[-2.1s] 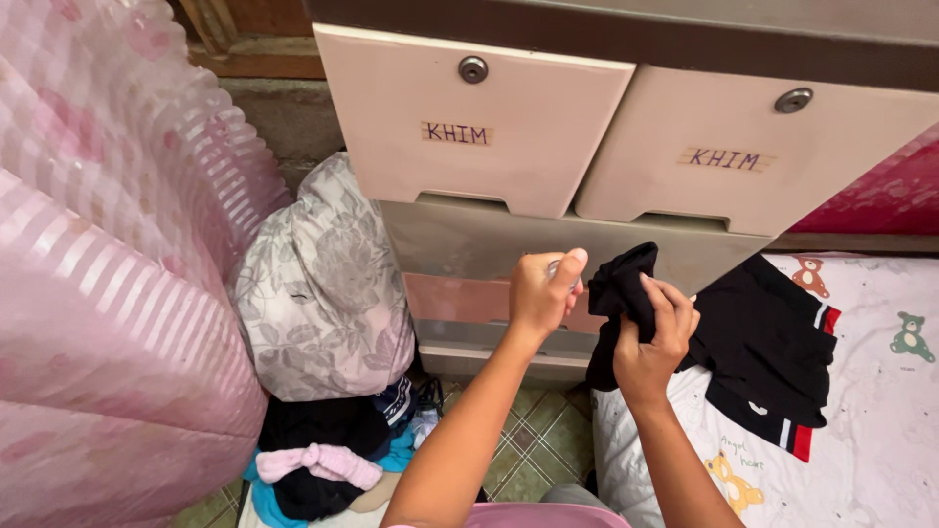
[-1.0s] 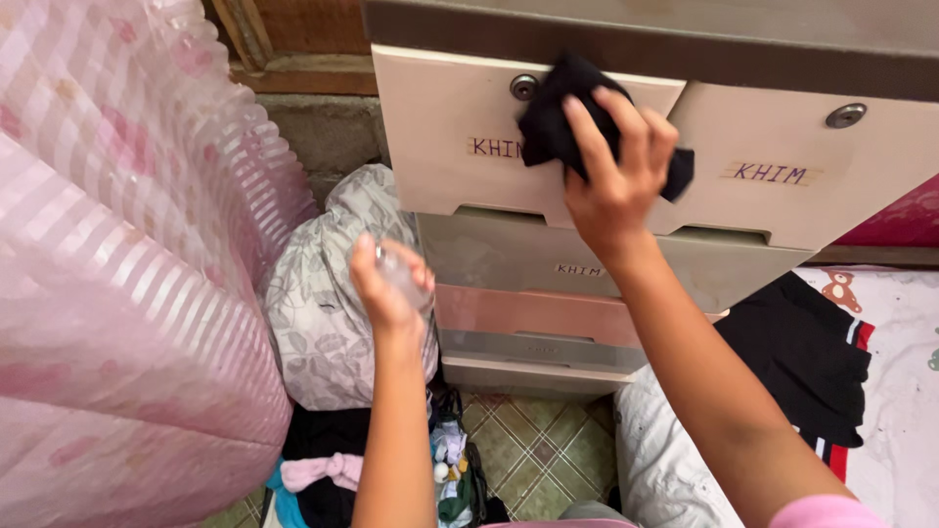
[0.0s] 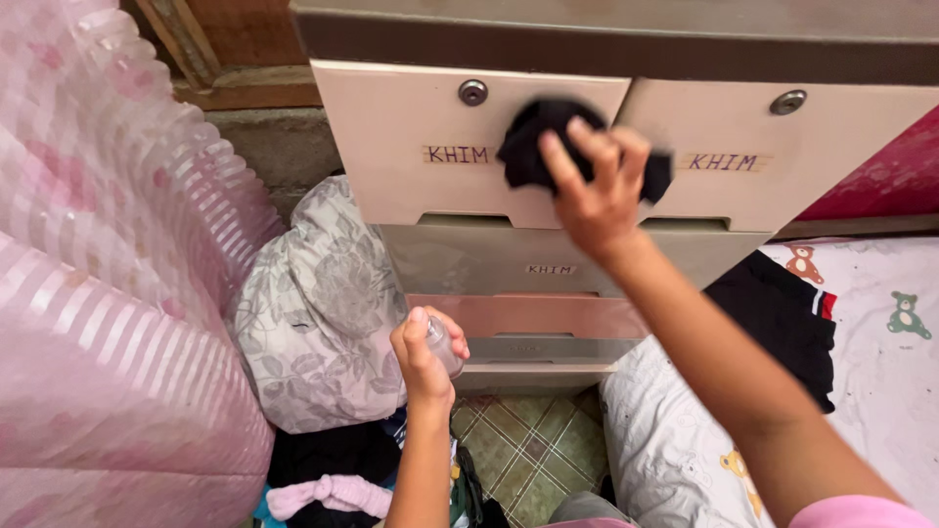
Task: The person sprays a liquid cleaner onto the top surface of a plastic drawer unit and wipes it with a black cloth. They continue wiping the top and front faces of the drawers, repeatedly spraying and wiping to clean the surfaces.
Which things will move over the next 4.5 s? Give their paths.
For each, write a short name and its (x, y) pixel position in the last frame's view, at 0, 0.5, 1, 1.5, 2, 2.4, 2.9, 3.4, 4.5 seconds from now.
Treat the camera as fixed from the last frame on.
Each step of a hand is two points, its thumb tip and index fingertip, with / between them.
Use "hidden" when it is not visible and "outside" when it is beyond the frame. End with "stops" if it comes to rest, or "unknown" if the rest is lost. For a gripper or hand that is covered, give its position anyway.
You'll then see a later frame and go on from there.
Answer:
black cloth: (565, 144) (597, 110) (572, 193) (559, 205) (568, 113) (530, 227) (519, 134) (465, 157) (344, 158)
small clear spray bottle: (442, 346) (454, 353) (467, 352) (470, 357) (448, 368) (435, 376) (422, 368) (403, 383) (363, 379)
left hand: (415, 310)/(450, 335) (429, 317)/(461, 343) (443, 316)/(473, 341) (444, 321)/(476, 346) (421, 335)/(455, 358) (409, 343)/(441, 364) (401, 340)/(430, 361) (380, 356)/(411, 374) (341, 357)/(376, 372)
right hand: (574, 165)/(547, 142) (614, 139)/(611, 96) (585, 207)/(598, 174) (565, 218)/(570, 185) (579, 133)/(575, 92) (520, 238)/(498, 221) (516, 148)/(495, 121) (464, 175)/(433, 149) (336, 181)/(296, 139)

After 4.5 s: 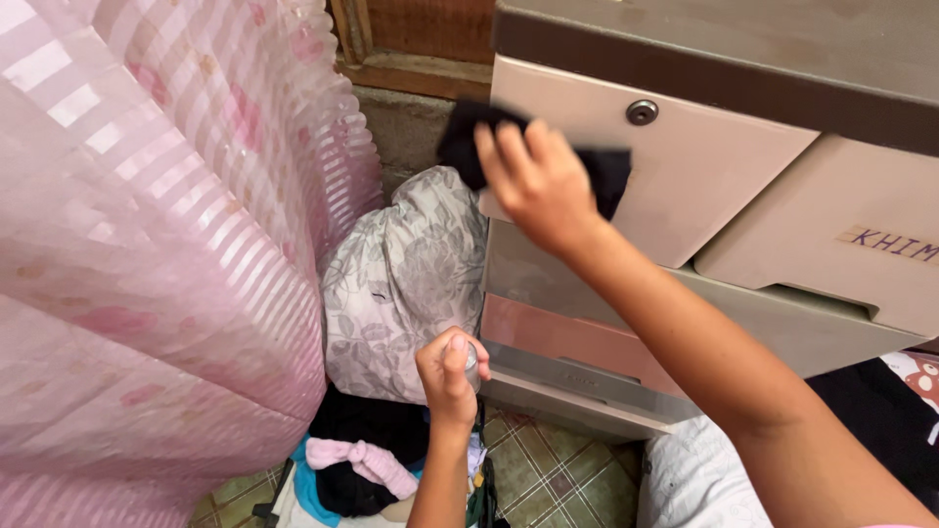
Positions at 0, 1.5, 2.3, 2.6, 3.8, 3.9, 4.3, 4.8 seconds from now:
black cloth: (521, 154) (516, 163) (549, 196) (547, 296) (739, 254) (729, 235) (705, 254) (623, 229)
small clear spray bottle: (469, 364) (462, 369) (497, 379) (507, 381) (592, 367) (600, 371) (581, 372) (551, 393)
left hand: (458, 337)/(480, 361) (456, 341)/(476, 365) (491, 354)/(508, 376) (502, 353)/(517, 379) (596, 342)/(600, 371) (603, 345)/(608, 375) (582, 348)/(587, 375) (548, 368)/(559, 394)
right hand: (505, 174)/(486, 128) (483, 164)/(480, 124) (535, 211)/(508, 171) (541, 287)/(500, 255) (739, 259)/(712, 229) (726, 247)/(701, 215) (683, 271)/(667, 237) (597, 236)/(573, 198)

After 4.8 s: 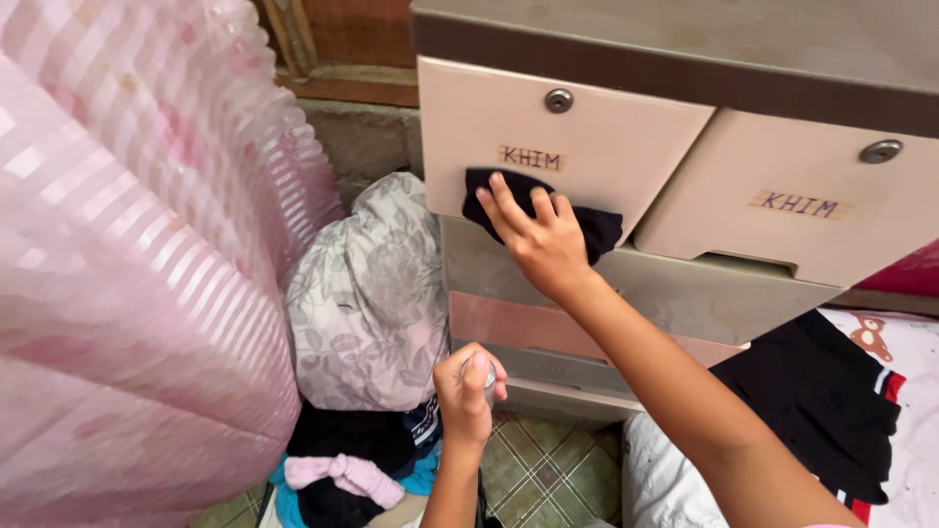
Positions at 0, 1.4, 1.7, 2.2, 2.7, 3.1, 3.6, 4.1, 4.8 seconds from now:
black cloth: (536, 213) (469, 139) (423, 126) (521, 247) (573, 210) (652, 238) (681, 176) (624, 292) (574, 263)
small clear spray bottle: (487, 378) (427, 387) (424, 389) (454, 393) (488, 385) (500, 374) (537, 363) (514, 372) (518, 373)
left hand: (479, 355)/(498, 378) (415, 365)/(442, 384) (408, 367)/(437, 384) (440, 370)/(465, 390) (480, 362)/(500, 384) (495, 347)/(512, 372) (532, 337)/(544, 365) (506, 343)/(521, 371) (513, 347)/(526, 374)
right hand: (514, 223)/(484, 190) (491, 145)/(480, 70) (430, 133)/(393, 70) (508, 257)/(477, 224) (564, 220)/(525, 192) (657, 248)/(623, 219) (624, 192)/(649, 147) (609, 308)/(597, 275) (560, 280)/(550, 237)

